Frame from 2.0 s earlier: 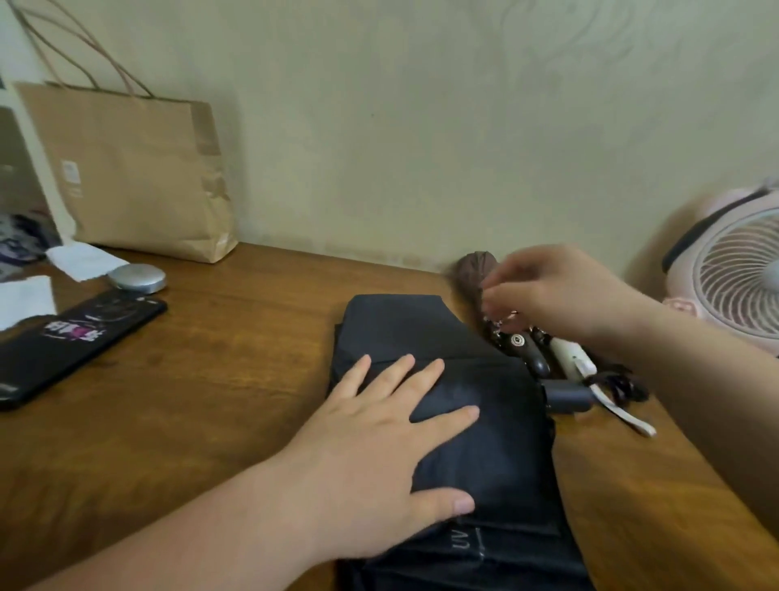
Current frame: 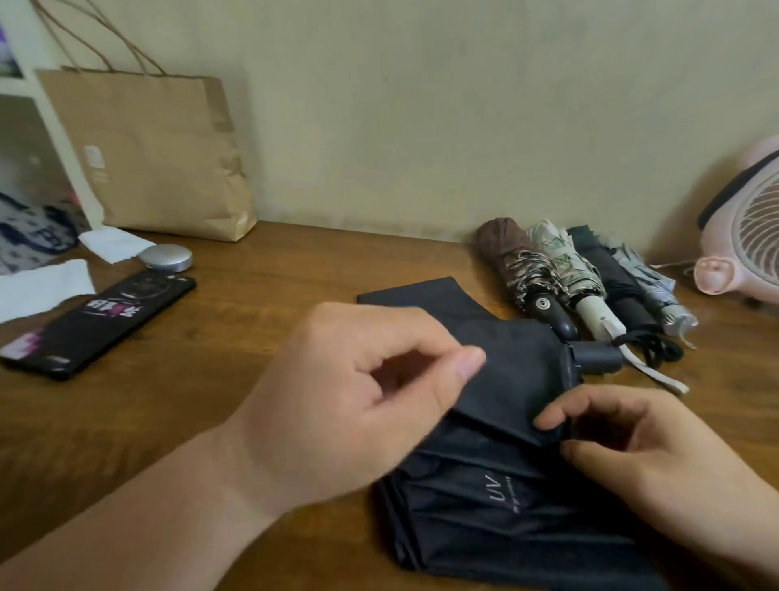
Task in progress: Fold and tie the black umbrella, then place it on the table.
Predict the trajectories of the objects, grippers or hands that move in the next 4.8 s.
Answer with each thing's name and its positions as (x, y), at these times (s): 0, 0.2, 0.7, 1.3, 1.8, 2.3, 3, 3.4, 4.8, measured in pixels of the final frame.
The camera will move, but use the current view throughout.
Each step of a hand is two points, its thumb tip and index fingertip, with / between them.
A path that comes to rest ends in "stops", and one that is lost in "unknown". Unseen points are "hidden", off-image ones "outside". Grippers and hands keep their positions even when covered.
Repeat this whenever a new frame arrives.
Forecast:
black UV umbrella: (493, 420) (487, 422) (499, 419) (475, 415) (503, 429) (543, 446) (535, 411) (541, 443) (527, 518)
left hand: (479, 361)/(467, 389) (440, 337)/(451, 313) (435, 408)/(492, 393) (413, 392)/(361, 390) (522, 486)/(500, 351) (541, 512)/(580, 412) (531, 497)/(567, 407) (518, 485)/(543, 396) (469, 538)/(497, 503)
right hand: (551, 448)/(537, 434) (552, 451)/(537, 438) (582, 362)/(577, 359) (448, 388)/(456, 333) (482, 462)/(496, 391) (476, 279)/(484, 282) (467, 281)/(456, 276) (578, 312)/(572, 299) (582, 460)/(552, 446)

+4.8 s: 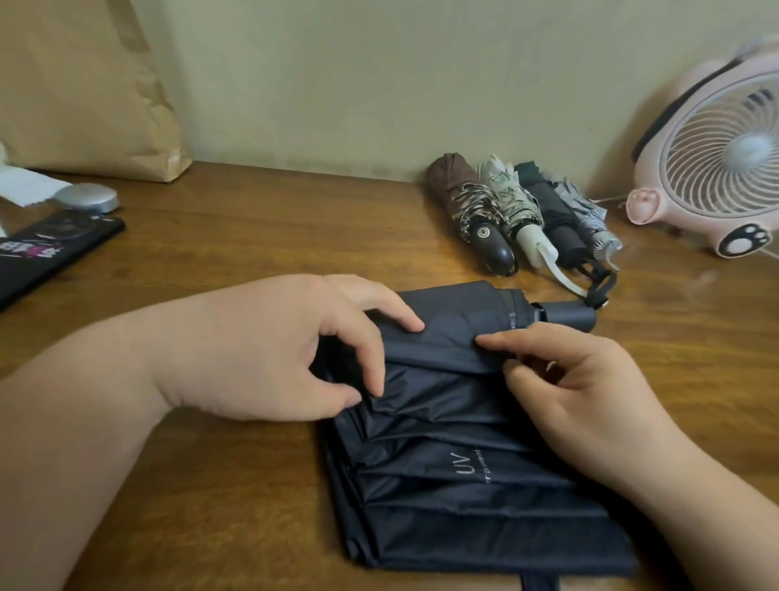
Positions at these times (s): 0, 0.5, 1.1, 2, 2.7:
left hand: (392, 414)/(420, 388) (370, 362)/(396, 372) (394, 389)/(372, 378) (376, 387)/(378, 410) (387, 378)/(377, 404)
right hand: (504, 357)/(477, 345) (491, 401)/(466, 349) (486, 395)/(459, 352) (490, 377)/(465, 337) (486, 384)/(473, 351)

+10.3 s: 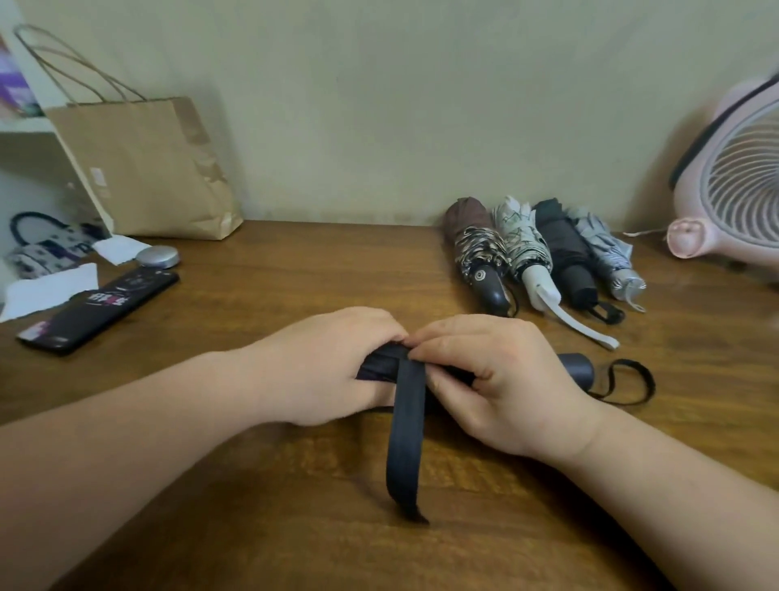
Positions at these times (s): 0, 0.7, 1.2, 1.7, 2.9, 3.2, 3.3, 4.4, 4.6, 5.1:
black UV umbrella: (420, 375) (414, 363) (417, 370) (414, 376) (419, 374) (411, 375) (415, 372) (413, 377) (404, 376) (400, 375)
left hand: (412, 396)/(418, 364) (416, 380)/(390, 370) (422, 409)/(401, 358) (420, 394)/(403, 373) (398, 399)/(396, 354) (398, 372)/(399, 366) (395, 365)/(410, 357) (417, 341)/(407, 348) (406, 342)/(408, 339) (401, 339)/(410, 345)
right hand: (425, 361)/(412, 351) (426, 344)/(413, 336) (421, 331)/(423, 333) (414, 343)/(415, 345) (420, 331)/(424, 334) (417, 328)/(419, 336) (417, 322)/(419, 335) (417, 334)/(414, 339) (414, 354)/(407, 350) (408, 381)/(403, 365)

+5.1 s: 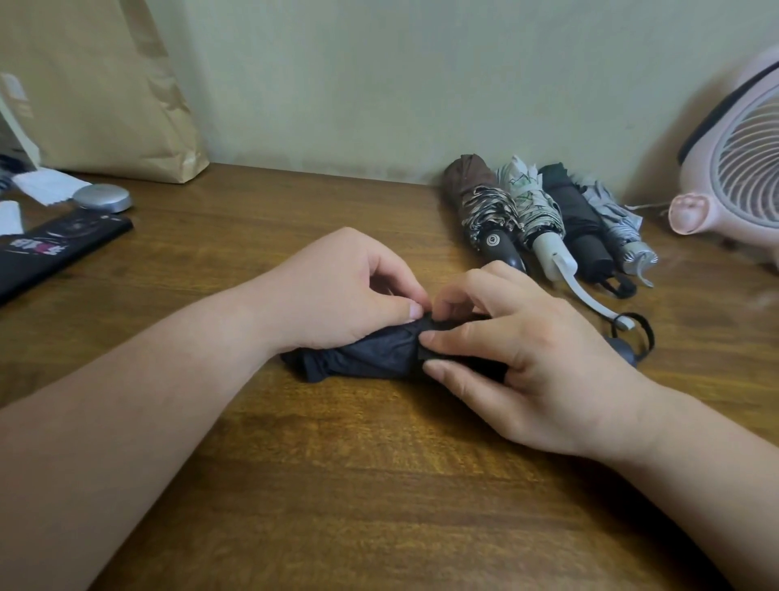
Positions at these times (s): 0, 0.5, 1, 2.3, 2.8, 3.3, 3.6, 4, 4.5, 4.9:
black UV umbrella: (420, 349) (440, 346) (455, 318) (445, 195) (448, 189) (402, 182) (395, 176) (394, 171) (394, 170) (396, 186)
brown umbrella with patterned trim: (483, 208) (483, 208) (483, 208) (483, 208) (490, 211) (440, 213) (440, 196) stops
white and green patterned umbrella: (532, 210) (532, 210) (532, 210) (532, 210) (525, 212) (486, 215) (478, 195) stops
dark green-black umbrella: (575, 219) (575, 219) (575, 219) (575, 219) (568, 199) (536, 210) (518, 190) (519, 197) (513, 201) (510, 207)
light grey umbrella: (617, 224) (617, 224) (617, 224) (617, 224) (576, 195) (556, 205) (540, 192) (540, 186) (540, 205) (539, 215)
left hand: (419, 308)/(432, 314) (463, 334)/(434, 322) (404, 294)/(406, 262) (502, 274)/(450, 184) (524, 293)/(524, 220) (449, 307)/(462, 229) (479, 291)/(477, 210) (453, 278)/(454, 194) (476, 276)/(447, 183) (447, 283)/(431, 181)
right hand: (435, 356)/(423, 337) (436, 352)/(430, 330) (517, 389)/(514, 324) (531, 243)/(534, 180) (550, 242)/(562, 205) (499, 301)/(525, 211) (480, 267)/(502, 192) (494, 266)/(509, 188) (525, 261)/(530, 189) (535, 278)/(529, 202)

